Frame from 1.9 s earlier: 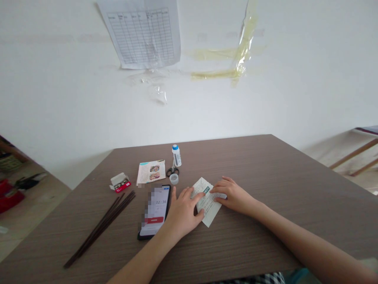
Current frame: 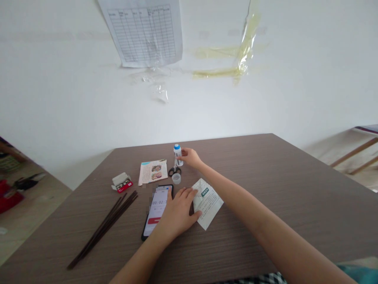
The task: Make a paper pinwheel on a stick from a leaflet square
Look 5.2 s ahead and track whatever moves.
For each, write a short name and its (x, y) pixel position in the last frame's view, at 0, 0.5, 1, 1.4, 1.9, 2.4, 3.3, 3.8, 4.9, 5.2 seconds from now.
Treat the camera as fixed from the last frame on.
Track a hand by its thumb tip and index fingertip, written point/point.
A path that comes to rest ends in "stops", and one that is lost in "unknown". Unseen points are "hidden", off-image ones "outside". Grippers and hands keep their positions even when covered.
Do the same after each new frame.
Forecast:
glue bottle with blue top: (178, 155) (188, 151) (211, 161) (218, 170) (220, 170) (221, 170) (226, 171) (220, 178) (216, 183) (213, 185)
left hand: (195, 212)/(199, 193) (195, 212)/(199, 194) (203, 211)/(203, 202) (197, 204)/(203, 200) (201, 207)/(203, 202) (202, 208)/(205, 200) (199, 207)/(200, 193) (201, 211)/(203, 194) (207, 214)/(207, 196) (207, 214)/(207, 196)
right hand: (175, 160)/(175, 154) (181, 152)/(185, 148) (207, 163)/(210, 153) (214, 172)/(216, 162) (216, 173)/(218, 163) (217, 173)/(219, 162) (223, 167)/(223, 164) (221, 189)/(212, 170) (208, 189)/(217, 189) (207, 193)/(215, 190)

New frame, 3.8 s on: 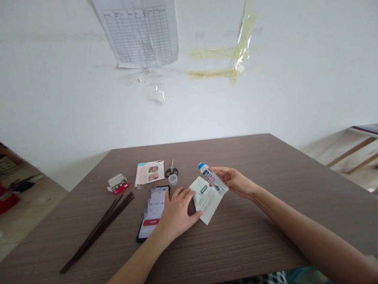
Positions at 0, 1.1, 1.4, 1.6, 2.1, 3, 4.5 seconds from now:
glue bottle with blue top: (213, 179) (211, 184) (208, 186) (208, 186) (219, 172) (216, 167) (209, 167)
right hand: (216, 190)/(207, 171) (203, 190)/(212, 190) (202, 193)/(210, 191) (202, 194)/(210, 191) (213, 169)/(217, 176) (215, 175)/(211, 163) (207, 172)/(208, 165)

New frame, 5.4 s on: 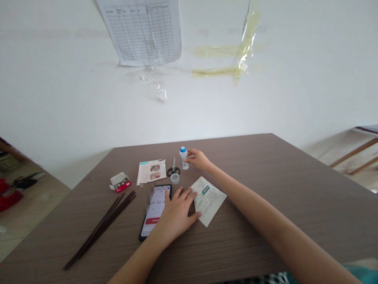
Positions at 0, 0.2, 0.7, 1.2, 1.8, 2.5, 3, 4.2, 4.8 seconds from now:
left hand: (197, 213)/(199, 194) (196, 213)/(197, 194) (196, 213)/(198, 195) (198, 212)/(199, 195) (200, 212)/(200, 196) (200, 211)/(199, 196) (199, 212)/(200, 192) (203, 213)/(202, 191) (206, 210)/(206, 197)
right hand: (183, 162)/(183, 155) (180, 162)/(181, 154) (189, 161)/(187, 151) (212, 193)/(205, 190) (209, 218)/(205, 206) (213, 208)/(206, 212) (207, 202)/(209, 211) (209, 193)/(207, 195) (208, 193)/(207, 198)

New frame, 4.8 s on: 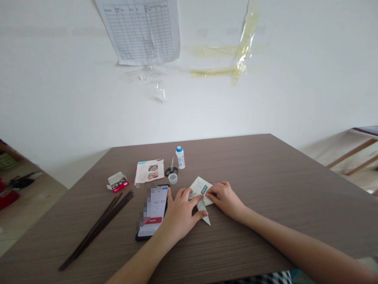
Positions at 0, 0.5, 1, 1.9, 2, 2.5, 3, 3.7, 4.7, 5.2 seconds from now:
right hand: (206, 193)/(205, 198) (207, 203)/(203, 200) (208, 202)/(202, 201) stops

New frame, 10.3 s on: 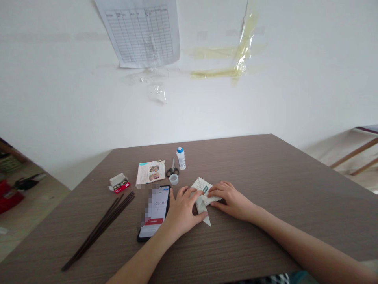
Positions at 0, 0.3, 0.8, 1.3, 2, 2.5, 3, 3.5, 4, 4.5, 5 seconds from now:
left hand: (203, 215)/(204, 195) (202, 215)/(205, 200) (203, 215)/(205, 196) (203, 214)/(205, 201) (192, 205)/(196, 186) (188, 197)/(191, 179) (198, 206)/(202, 191) (197, 206)/(199, 189) (199, 207)/(201, 196) stops

